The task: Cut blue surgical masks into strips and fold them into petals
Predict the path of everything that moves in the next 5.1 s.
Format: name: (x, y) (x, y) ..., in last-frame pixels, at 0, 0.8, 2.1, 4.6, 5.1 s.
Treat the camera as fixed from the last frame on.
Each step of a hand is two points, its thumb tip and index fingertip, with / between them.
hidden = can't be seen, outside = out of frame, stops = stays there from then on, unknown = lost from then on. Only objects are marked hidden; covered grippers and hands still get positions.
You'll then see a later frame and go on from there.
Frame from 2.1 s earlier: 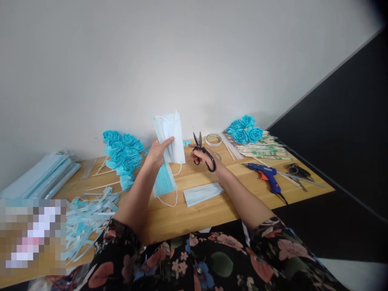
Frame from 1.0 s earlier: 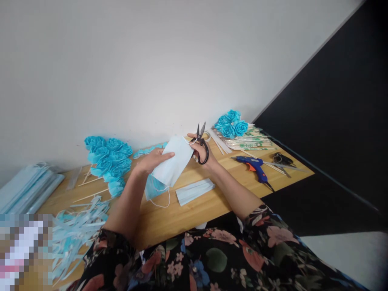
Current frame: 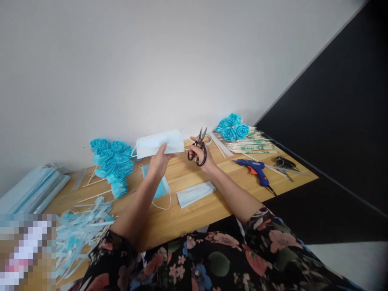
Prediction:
pale blue surgical mask: (160, 143) (151, 139) (154, 142) (156, 144) (158, 144)
black scissors: (199, 146) (185, 157) (189, 154) stops
left hand: (167, 142)/(168, 142) (165, 142)/(167, 148) (172, 145)/(172, 151) (175, 147)/(173, 157) (175, 147)/(175, 156)
right hand: (190, 145)/(191, 137) (177, 160)/(171, 154) (182, 152)/(177, 155) (181, 154)/(176, 155) unknown

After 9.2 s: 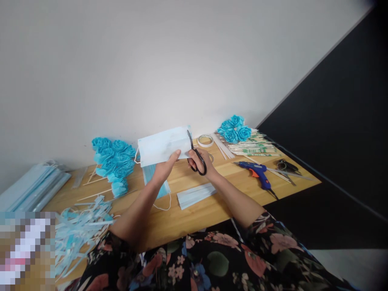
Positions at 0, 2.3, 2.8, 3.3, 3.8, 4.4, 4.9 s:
pale blue surgical mask: (164, 145) (166, 144) (161, 142) (157, 142) (139, 136) (140, 131) (148, 133)
black scissors: (195, 153) (196, 151) (189, 155) (187, 157) (183, 163) (182, 166) (185, 161)
left hand: (179, 149)/(176, 159) (171, 144)/(175, 156) (171, 142)/(166, 135) (158, 136)/(158, 135) (153, 136)/(151, 132) (157, 138)/(151, 133) (165, 142)/(160, 137)
right hand: (188, 150)/(192, 161) (190, 149)/(192, 161) (182, 153)/(183, 161) (179, 158)/(177, 158) (175, 165)/(171, 164) (173, 169)/(171, 168) (175, 163)/(173, 161)

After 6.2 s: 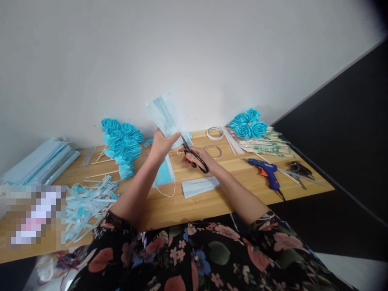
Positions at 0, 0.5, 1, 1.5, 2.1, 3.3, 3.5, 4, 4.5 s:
left hand: (181, 133)/(175, 127) (180, 132)/(173, 126) (180, 132)/(173, 125) (179, 131)/(173, 126) (178, 131)/(172, 125) (177, 129)/(175, 126) (180, 131)/(176, 128) (176, 128)/(173, 126) (185, 135)/(180, 133)
right hand: (183, 154)/(179, 152) (187, 149)/(182, 148) (187, 150)/(183, 149) (188, 150)/(183, 149) (187, 150)/(183, 149) (188, 149)/(182, 149) (189, 148)/(183, 147) (188, 150)/(182, 149) (189, 149)/(186, 150)

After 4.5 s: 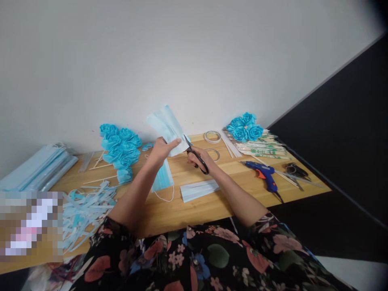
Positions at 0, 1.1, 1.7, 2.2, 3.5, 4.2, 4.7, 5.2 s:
left hand: (182, 139)/(178, 137) (181, 138)/(179, 137) (180, 138)/(178, 137) (175, 135)/(175, 133) (182, 139)/(178, 134) (182, 139)/(178, 135) (182, 139)/(177, 131) (178, 137)/(174, 131)
right hand: (187, 153)/(184, 154) (186, 154)/(185, 157) (186, 153)/(183, 157) (186, 153)/(183, 155) (185, 155)/(189, 160) stops

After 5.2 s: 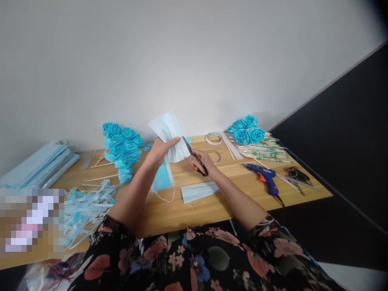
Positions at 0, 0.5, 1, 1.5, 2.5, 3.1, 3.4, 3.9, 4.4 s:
pale blue surgical mask: (170, 136) (174, 139) stops
left hand: (181, 137)/(177, 131) (187, 141)/(183, 141) (186, 140)/(182, 139) (186, 140)/(182, 139) (186, 140)/(181, 138) stops

